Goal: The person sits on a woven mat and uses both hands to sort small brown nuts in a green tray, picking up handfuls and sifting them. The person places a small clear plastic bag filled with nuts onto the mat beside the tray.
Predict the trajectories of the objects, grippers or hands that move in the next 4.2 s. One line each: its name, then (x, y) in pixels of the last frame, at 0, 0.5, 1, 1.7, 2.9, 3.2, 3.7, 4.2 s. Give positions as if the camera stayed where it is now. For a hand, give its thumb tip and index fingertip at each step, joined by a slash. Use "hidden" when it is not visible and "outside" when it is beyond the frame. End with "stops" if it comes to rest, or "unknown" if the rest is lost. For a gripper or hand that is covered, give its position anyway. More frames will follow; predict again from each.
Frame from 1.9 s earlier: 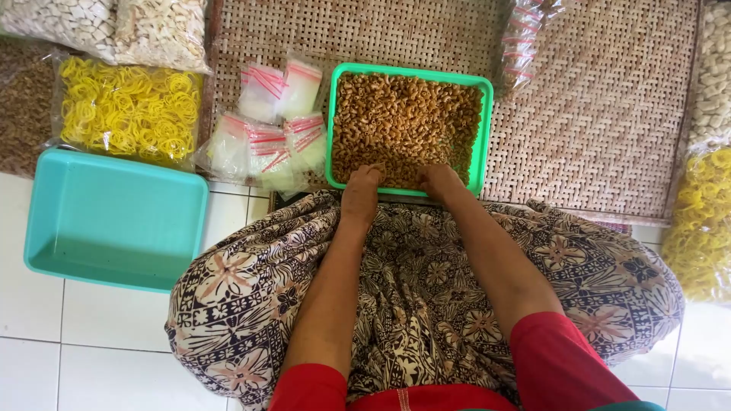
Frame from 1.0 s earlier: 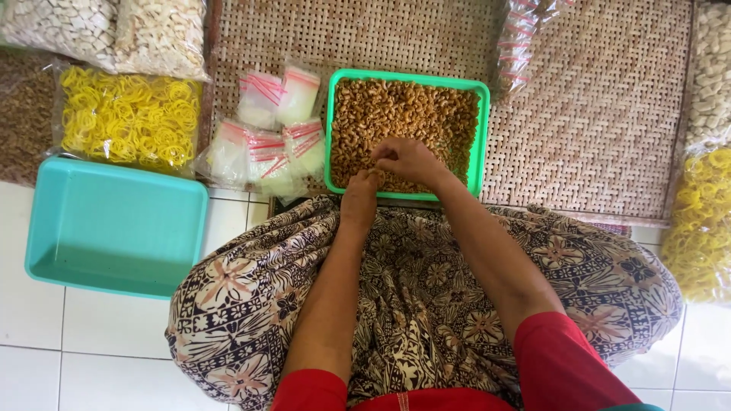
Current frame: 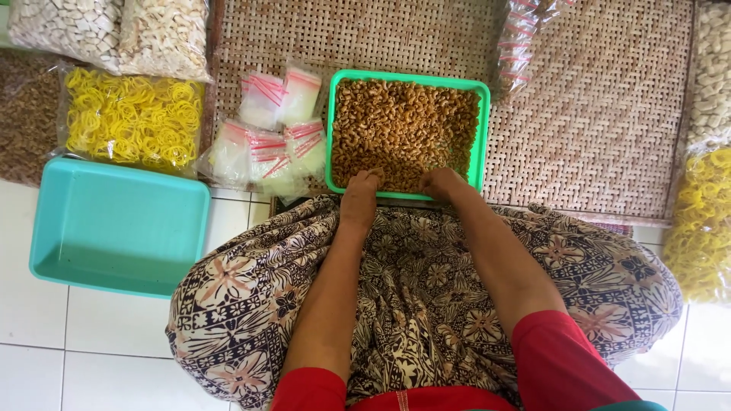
right hand: (423, 190)/(420, 192) (408, 183)/(409, 180) (419, 187)/(419, 181) (390, 164)/(388, 158) (379, 167)/(377, 162) (415, 188)/(420, 179) (411, 171)/(410, 171) (391, 169)/(389, 166)

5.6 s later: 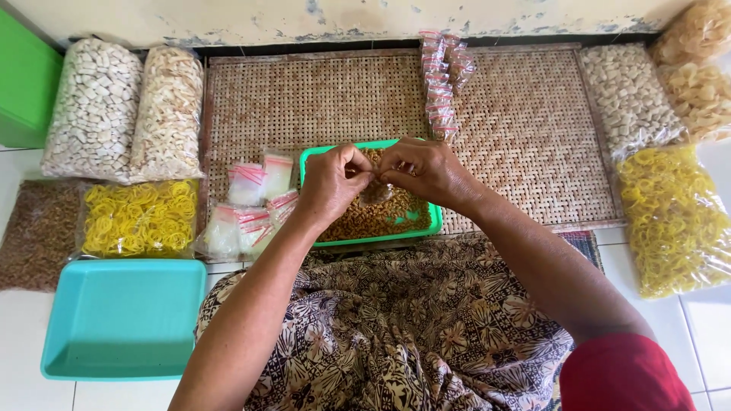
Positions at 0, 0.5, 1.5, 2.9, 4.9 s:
small clear zip bag of nuts: (376, 190) (373, 181) (383, 171) (385, 147) (459, 72)
left hand: (374, 176)/(371, 171) (373, 173)/(369, 167) (373, 164)/(375, 148) (368, 145)/(373, 143) (335, 157)/(341, 143)
right hand: (382, 175)/(379, 173) (381, 162)/(378, 163) (386, 149)/(386, 146) (392, 123)/(394, 125) (472, 73)/(467, 64)

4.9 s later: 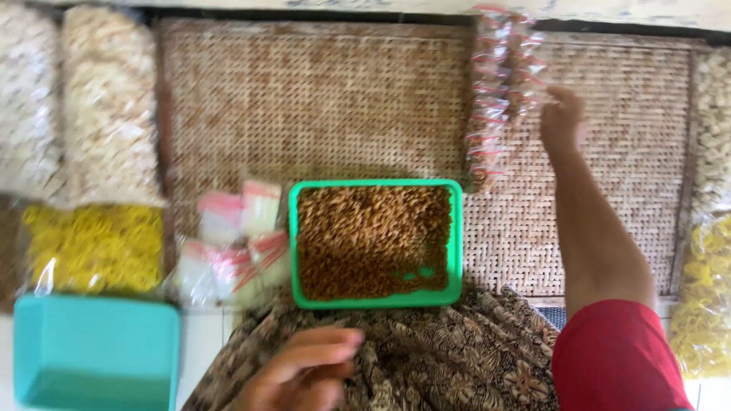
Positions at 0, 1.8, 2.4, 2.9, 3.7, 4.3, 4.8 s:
small clear zip bag: hidden (262, 262) (325, 306) (418, 371) (424, 352) (449, 347) (418, 341)
right hand: (551, 106)/(547, 91) (274, 269)/(273, 262) (349, 340)/(338, 319) (427, 391)/(420, 373) (461, 408)/(454, 391) (463, 363)/(460, 344) (425, 342)/(426, 337)

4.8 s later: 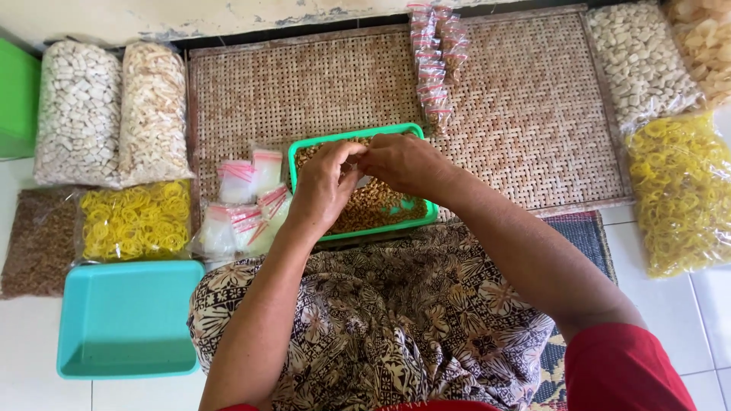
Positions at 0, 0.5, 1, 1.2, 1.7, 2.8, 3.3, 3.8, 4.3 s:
small clear zip bag: (362, 177) (350, 203) (340, 205) (337, 198) (342, 197) (350, 201) (351, 196) stops
left hand: (356, 173)/(364, 147) (344, 182)/(345, 174) (339, 198)/(340, 195) (328, 194)/(334, 194) (334, 207)/(337, 209) (347, 211)/(351, 210) (346, 207)/(348, 208) stops
right hand: (363, 167)/(365, 167) (345, 183)/(345, 180) (333, 183)/(332, 183) (336, 175)/(336, 175) (378, 212)/(367, 205) (353, 193)/(348, 191) (392, 196)/(391, 188) (385, 210)/(385, 210) (356, 184)/(350, 179)

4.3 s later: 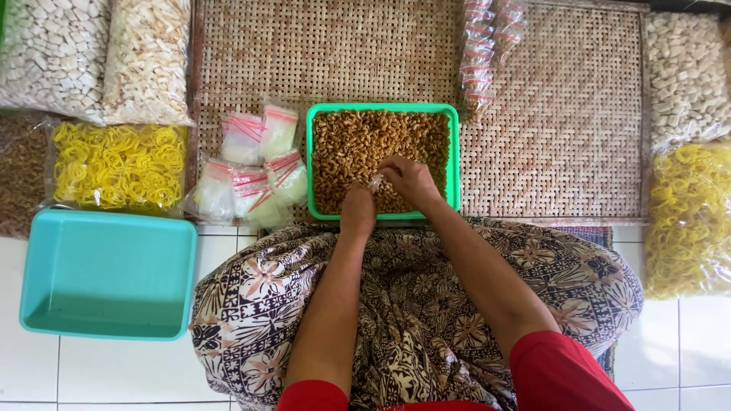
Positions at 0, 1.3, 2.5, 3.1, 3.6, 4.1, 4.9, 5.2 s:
left hand: (367, 192)/(367, 198) (365, 190)/(353, 182) (355, 192)/(354, 184) (365, 193)/(355, 183) (365, 194)/(364, 188) (366, 188)/(368, 189) (360, 184)/(361, 180) (359, 192)/(356, 184)
right hand: (384, 174)/(379, 168) (391, 182)/(392, 176) (393, 213)/(391, 208) (374, 171)/(375, 168) (387, 183)/(380, 177) (397, 162)/(394, 157) (416, 189)/(414, 186) (394, 209)/(389, 198)

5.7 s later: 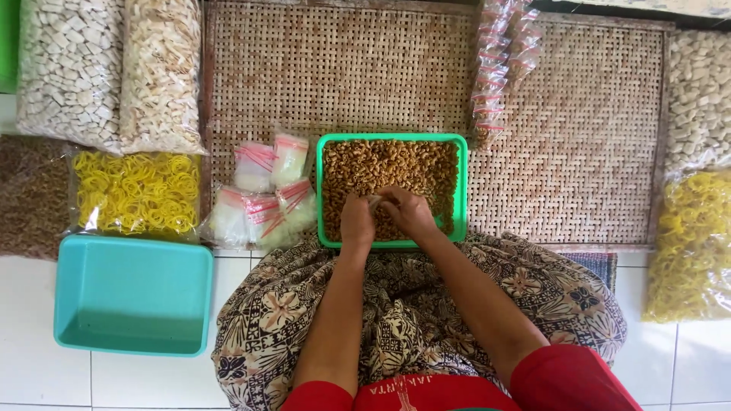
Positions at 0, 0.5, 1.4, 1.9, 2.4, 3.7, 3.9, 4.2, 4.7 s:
right hand: (383, 203)/(379, 191) (380, 195)/(376, 186) (390, 203)/(384, 198) (402, 231)/(401, 218) (406, 214)/(403, 209) (379, 201)/(375, 191) (399, 208)/(398, 199) (401, 232)/(398, 227) (383, 208)/(378, 198)

